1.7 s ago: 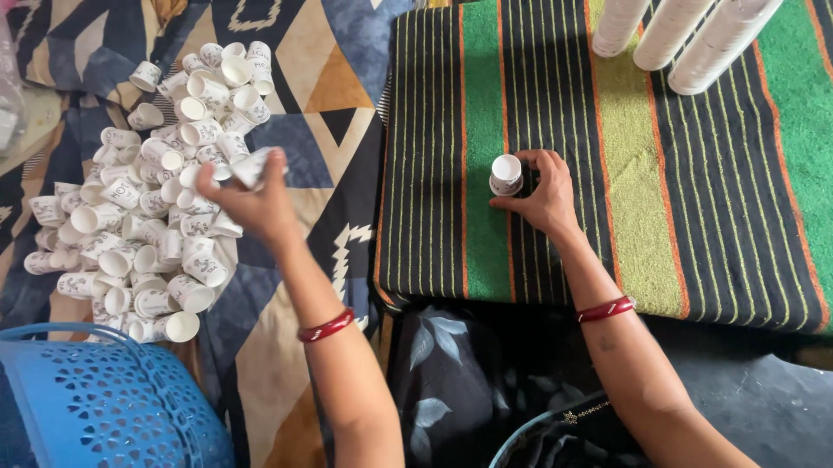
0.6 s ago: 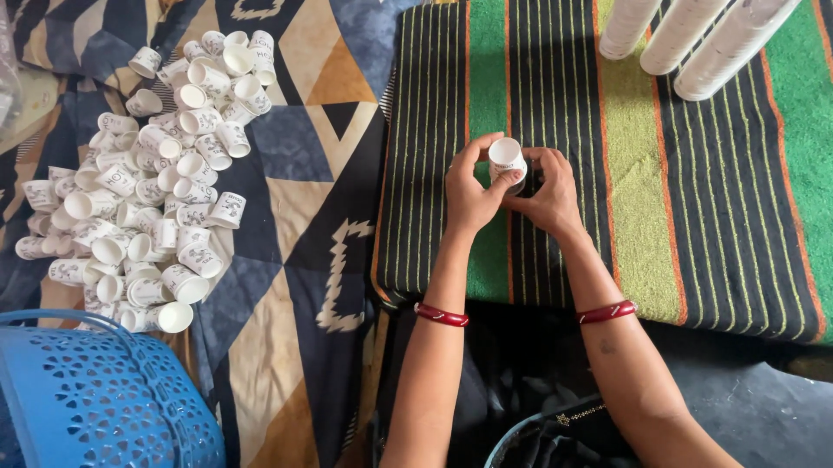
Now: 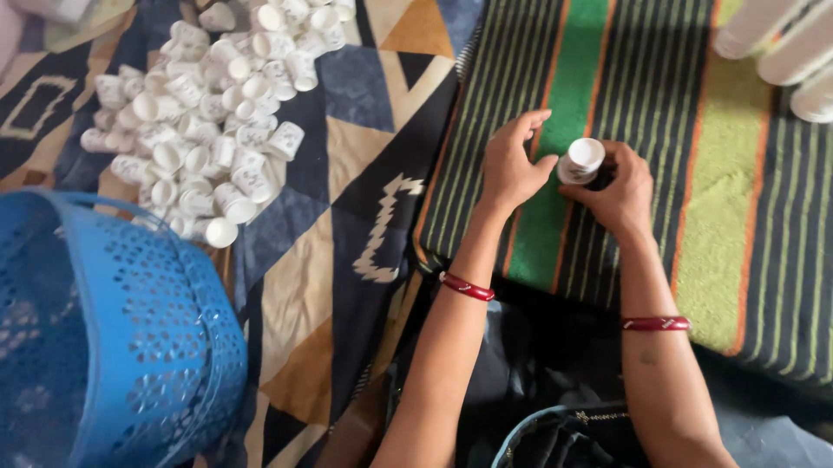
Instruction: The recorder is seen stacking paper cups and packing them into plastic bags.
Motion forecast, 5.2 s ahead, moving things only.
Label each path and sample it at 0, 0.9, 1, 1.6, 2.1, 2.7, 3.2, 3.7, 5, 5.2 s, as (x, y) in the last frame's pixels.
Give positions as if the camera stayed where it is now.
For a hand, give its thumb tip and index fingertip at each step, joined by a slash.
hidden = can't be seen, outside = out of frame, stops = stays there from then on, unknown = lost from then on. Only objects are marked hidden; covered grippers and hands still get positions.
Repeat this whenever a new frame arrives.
white printed paper cup: (285, 139) (275, 152) (276, 153) (352, 96) (469, 121) (572, 142) (576, 156) (573, 162) (591, 174) (591, 174)
left hand: (553, 155)/(544, 111) (300, 162)/(280, 148) (300, 164)/(276, 148) (372, 105)/(346, 88) (475, 130)/(454, 114) (578, 157)/(561, 118) (583, 173)/(575, 131) (576, 177)/(571, 140) (320, 89)/(285, 95) (317, 90)/(287, 94)
right hand: (563, 189)/(594, 149) (580, 199)/(611, 174) (579, 199)/(612, 174) (554, 194)/(590, 162) (555, 189)/(589, 149) (556, 190)/(591, 153) (563, 189)/(593, 156) (563, 187)/(586, 156) (577, 205)/(600, 178) (575, 203)/(601, 179)

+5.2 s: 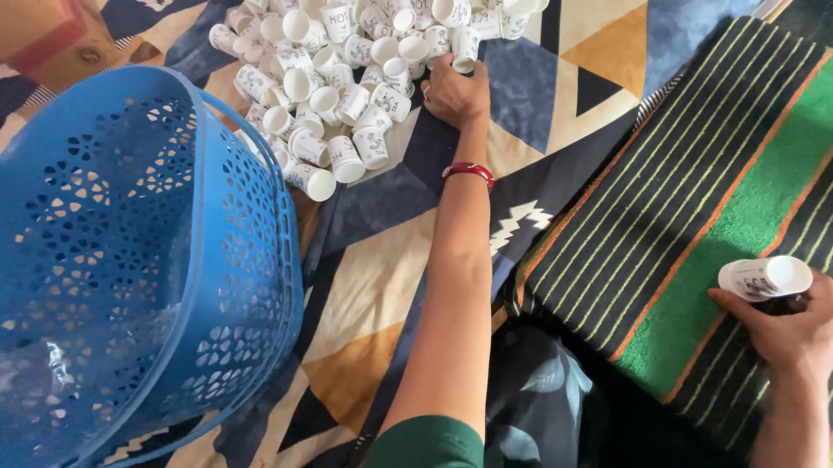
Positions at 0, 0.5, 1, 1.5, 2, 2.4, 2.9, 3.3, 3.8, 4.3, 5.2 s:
white printed paper cup: (465, 48) (508, 98) (696, 202) (782, 237) (800, 261) (786, 270) (777, 269) (771, 269) (766, 271) (759, 270) (759, 270)
left hand: (480, 66)/(449, 59) (512, 111)/(487, 104) (677, 204)/(658, 183) (773, 243)/(756, 200) (793, 273)/(798, 222) (780, 279)/(799, 238) (775, 283)/(789, 242) (772, 284)/(783, 241) (765, 284)/(780, 238) (525, 144)/(515, 135) (386, 146)/(360, 125)
right hand: (719, 296)/(765, 284) (712, 295)/(770, 289) (718, 301)/(779, 295) (706, 282)/(773, 261) (717, 279)/(776, 262) (718, 283)/(776, 264) (719, 283)/(778, 260) (720, 285)/(772, 264) (714, 287)/(765, 277) (706, 288)/(749, 264) (700, 286)/(753, 275)

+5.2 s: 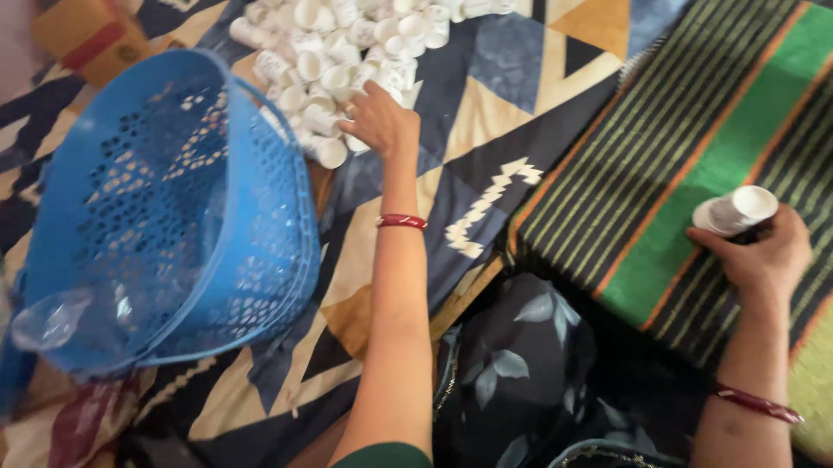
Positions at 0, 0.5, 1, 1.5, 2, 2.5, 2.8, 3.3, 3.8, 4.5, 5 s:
white printed paper cup: (358, 134) (649, 115) (770, 167) (779, 171) (769, 184) (734, 196) stops
left hand: (396, 110)/(372, 90) (643, 121)/(630, 87) (751, 184)/(736, 144) (759, 191)/(763, 142) (754, 201)/(764, 161) (709, 219)/(703, 177) (666, 251)/(649, 237) (730, 240)/(718, 237) (762, 234)/(746, 232) (807, 265)/(791, 230) (783, 256)/(746, 217)
right hand: (697, 234)/(747, 221) (693, 231)/(753, 208) (697, 227)/(754, 208) (699, 226)/(747, 203) (702, 221)/(751, 195) (711, 229)/(759, 195) (774, 205)/outside (507, 42)/(500, 1) (547, 3)/outside (617, 6)/outside outside

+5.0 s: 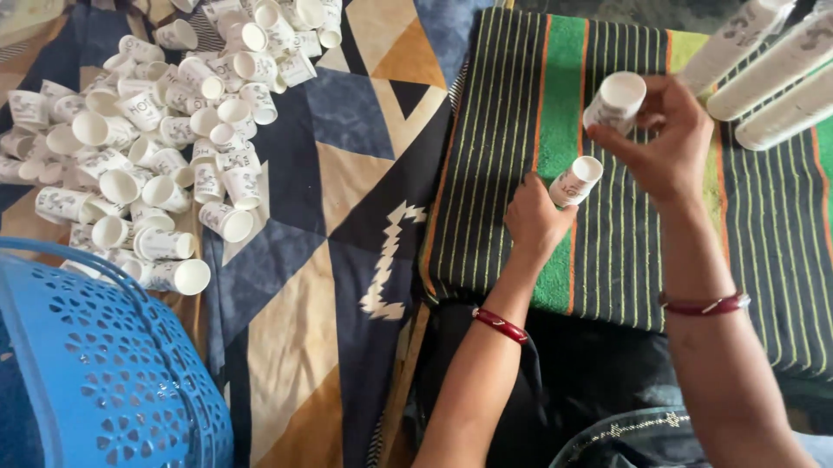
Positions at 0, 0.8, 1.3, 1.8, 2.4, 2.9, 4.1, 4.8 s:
white printed paper cup: (614, 104) (593, 168) (575, 178) stops
white printed paper cup: hidden hidden hidden hidden hidden (296, 40) (578, 93) (615, 153)
right hand: (592, 127)/(628, 97) (574, 184)/(606, 156) (563, 195)/(589, 167) (565, 184)/(628, 133) (337, 98)/(324, 66) (307, 83)/(283, 52) (574, 117)/(596, 75) (606, 167)/(640, 136)

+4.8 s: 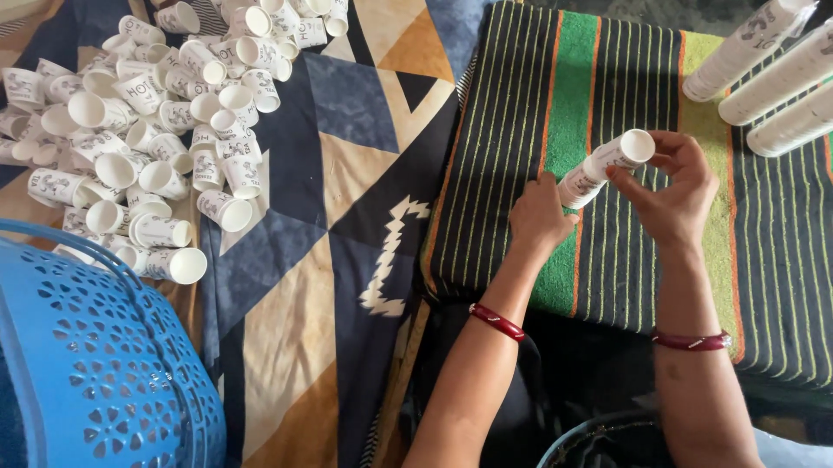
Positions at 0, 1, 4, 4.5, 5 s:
white printed paper cup: (621, 155) (590, 173) (570, 150) stops
white printed paper cup: hidden hidden hidden (658, 83) (645, 142)
left hand: (577, 218)/(549, 185) (576, 218)/(547, 183) (565, 184)/(543, 160) (562, 211)/(536, 176) (557, 211)/(534, 177)
right hand: (612, 169)/(647, 138) (584, 188)/(613, 156) unknown

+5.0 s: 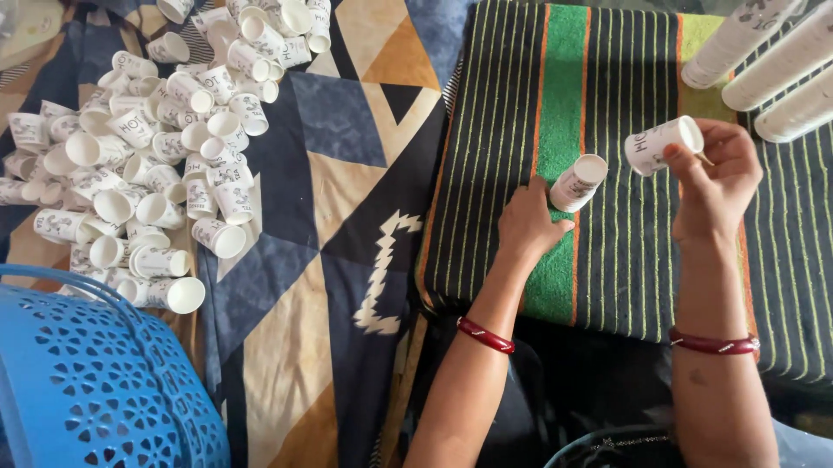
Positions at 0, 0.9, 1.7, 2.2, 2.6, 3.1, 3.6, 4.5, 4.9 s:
white printed paper cup: (664, 144) (588, 171) (577, 179) (545, 196) stops
white printed paper cup: (234, 202) (234, 202) (234, 202) (234, 202) (234, 202) (234, 202) (198, 193) (308, 126) (490, 160)
left hand: (570, 225)/(544, 190) (568, 228)/(542, 194) (567, 230)/(540, 195) (543, 222)/(531, 192) (516, 214)/(506, 191) (291, 157)/(276, 157) (231, 203)/(183, 197) (319, 135)/(283, 124) (480, 171)/(458, 148)
right hand: (678, 146)/(699, 129) (587, 178)/(611, 150) (575, 188)/(598, 161) (555, 212)/(581, 184) (541, 218)/(568, 196) (535, 213)/(555, 194) (540, 198)/(541, 194) (506, 221)/(536, 191) (514, 219)/(549, 185)

